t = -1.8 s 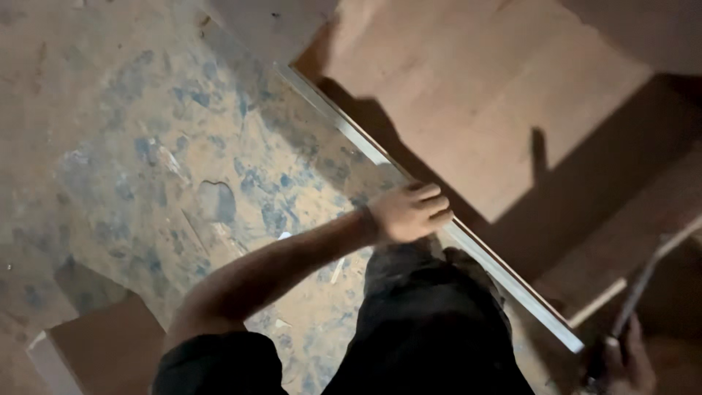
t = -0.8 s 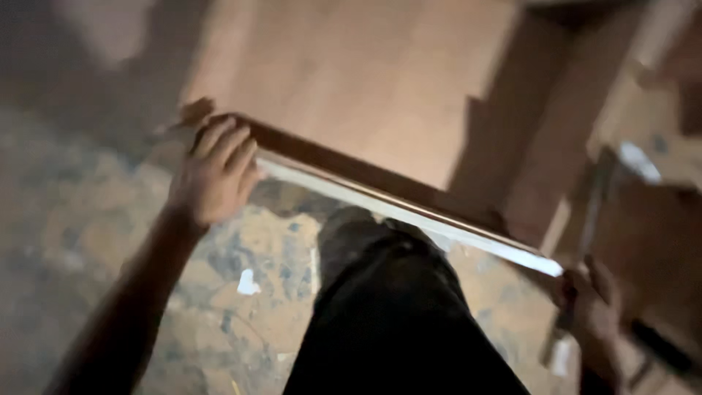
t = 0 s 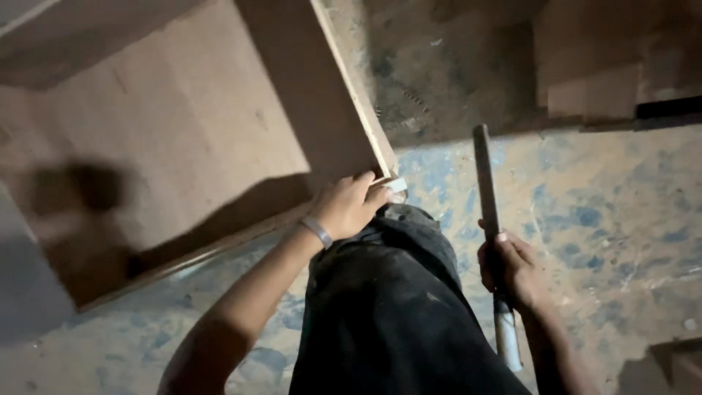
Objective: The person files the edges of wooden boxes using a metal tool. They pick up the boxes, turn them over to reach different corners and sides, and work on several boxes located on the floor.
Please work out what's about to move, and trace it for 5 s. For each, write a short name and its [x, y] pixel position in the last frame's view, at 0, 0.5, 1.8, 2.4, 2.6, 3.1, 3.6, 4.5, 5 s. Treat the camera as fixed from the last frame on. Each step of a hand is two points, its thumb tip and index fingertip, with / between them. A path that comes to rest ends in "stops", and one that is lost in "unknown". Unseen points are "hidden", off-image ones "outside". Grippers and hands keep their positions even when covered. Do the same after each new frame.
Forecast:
plywood drawer box: [186, 132] [209, 118] [237, 107] [231, 74] [223, 72] [262, 92] [246, 101] [244, 104] [238, 98]
metal file with white handle: [495, 247] [449, 249] [430, 249] [453, 281] [453, 270] [505, 265] [504, 255] [423, 248] [415, 239]
left hand: [391, 192]/[373, 181] [399, 198]/[379, 207] [399, 207]/[381, 177] [389, 194]/[380, 185] [402, 183]/[404, 177] [412, 174]/[413, 165] [398, 203]/[365, 152] [383, 222]/[374, 207] [385, 213]/[373, 197]
right hand: [503, 234]/[483, 236] [455, 261]/[450, 245] [434, 281]/[436, 250] [451, 283]/[449, 282] [453, 267]/[455, 261] [503, 247]/[499, 237] [493, 242]/[479, 228] [419, 243]/[420, 223] [410, 230]/[414, 210]

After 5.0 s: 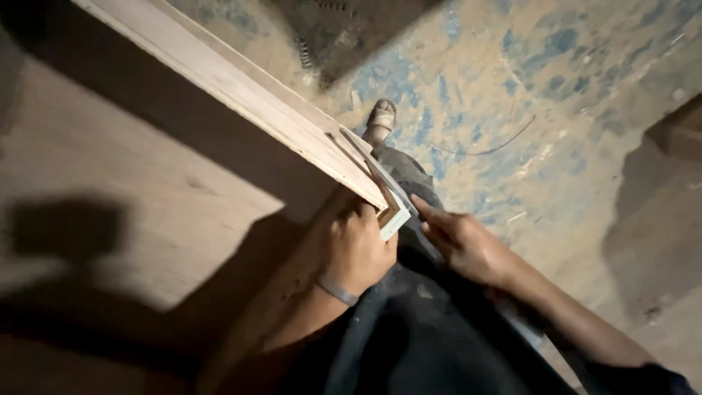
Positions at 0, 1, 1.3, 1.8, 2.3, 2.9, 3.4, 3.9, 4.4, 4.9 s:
plywood drawer box: [165, 208] [160, 246] [160, 246] [192, 286] [201, 279] [227, 273] [230, 272] [240, 255] [240, 255] [242, 245]
metal file with white handle: [439, 236] [508, 173] [501, 140] [442, 236] [443, 235] [484, 198] [450, 186] [436, 135] [387, 106] [413, 95]
left hand: [396, 225]/[373, 212] [381, 256]/[352, 236] [294, 344]/[269, 347] [336, 302]/[353, 257] [344, 273]/[367, 261] [362, 271]/[366, 245] [359, 260]/[364, 242] [384, 279]/[347, 294] [325, 329]/[292, 340] [307, 295]/[308, 271]
right hand: [430, 232]/[421, 200] [499, 162]/[487, 141] [517, 161]/[479, 128] [491, 218]/[456, 221] [472, 249]/[423, 222] [532, 199]/[481, 187] [486, 184]/[441, 174] [470, 121]/[435, 123] [423, 94]/[381, 98] [436, 102]/[447, 95]

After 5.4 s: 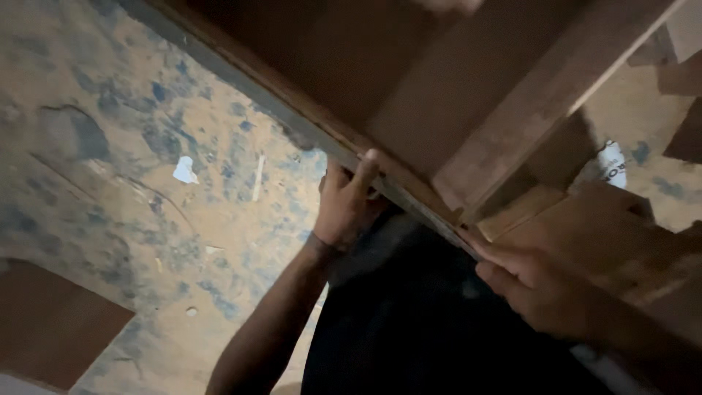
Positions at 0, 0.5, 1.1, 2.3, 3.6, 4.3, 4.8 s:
plywood drawer box: [417, 77] [386, 80] [392, 70] [392, 70] [399, 37] outside outside
metal file with white handle: [466, 244] [481, 254] [539, 212] [502, 289] outside [357, 390] [458, 317]
left hand: [371, 159]/[358, 146] [391, 171]/[367, 151] [408, 227]/[391, 184] [313, 164]/[338, 132] [419, 216]/[416, 197] [394, 195]/[420, 186] [405, 198]/[421, 192]
right hand: [478, 262]/[462, 228] [486, 268]/[471, 240] [540, 226]/[530, 199] [495, 299]/[509, 269] outside/[406, 377] outside [471, 276]/[429, 269]

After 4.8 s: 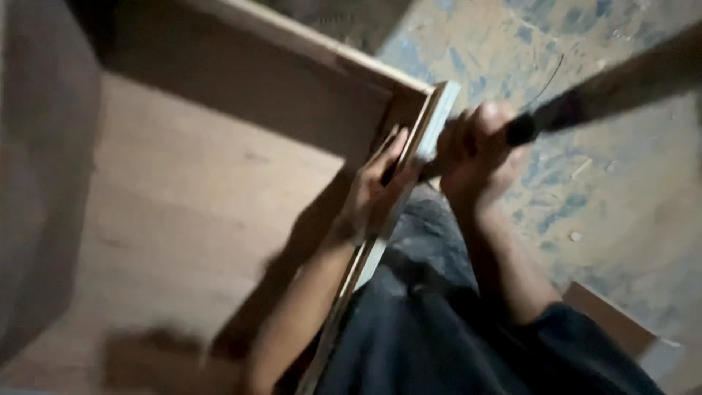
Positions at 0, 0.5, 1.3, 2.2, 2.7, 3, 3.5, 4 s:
plywood drawer box: [197, 197] [215, 216] [182, 199] [245, 219] [267, 222] [238, 223] [191, 212] [187, 203]
metal file with white handle: [548, 118] [545, 131] [556, 64] [566, 195] [558, 195] [559, 196] [524, 89] [605, 61]
left hand: [412, 172]/[404, 129] [419, 185]/[414, 144] [410, 174]/[405, 135] [457, 96]/[450, 57] [423, 160]/[426, 108] [403, 197]/[383, 155] [398, 191]/[390, 154] [402, 197]/[388, 153]
right hand: [491, 115]/[487, 153] [502, 92]/[500, 137] [522, 52]/[511, 97] [545, 182]/[537, 197] [538, 182]/[531, 199] [537, 176]/[524, 203] [505, 66]/[488, 113] [564, 51]/[545, 78]

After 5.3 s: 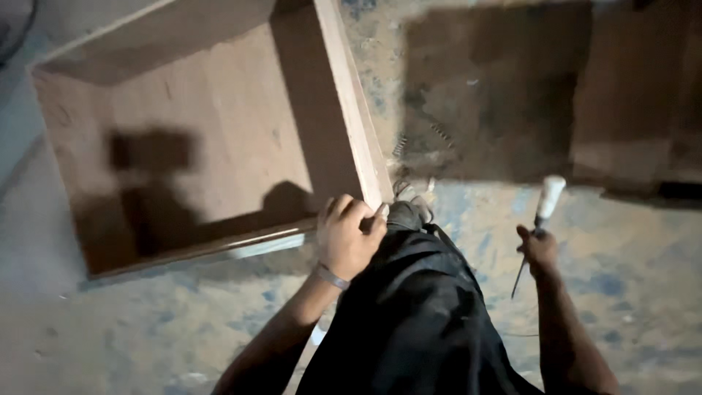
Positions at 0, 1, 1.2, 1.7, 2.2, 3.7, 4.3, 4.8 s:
plywood drawer box: [203, 132] [224, 145] [223, 144] [238, 123] [248, 114] [246, 103] [263, 127] [226, 140]
metal file with white handle: [535, 235] [511, 231] [512, 241] [425, 303] [391, 268] [488, 249] [568, 190] [555, 156]
left hand: [381, 215]/[368, 218] [362, 204]/[356, 198] [378, 230]/[350, 195] [365, 229]/[355, 217] [362, 229]/[357, 221] [385, 228]/[371, 213] [366, 216]/[367, 217] [373, 212]/[368, 216]
right hand: [514, 224]/[519, 236] [502, 220]/[502, 213] [498, 236]/[499, 223] [458, 315]/[445, 303] [383, 280]/[397, 251] [489, 235]/[488, 224] [562, 185]/[556, 175] [548, 144]/[542, 145]

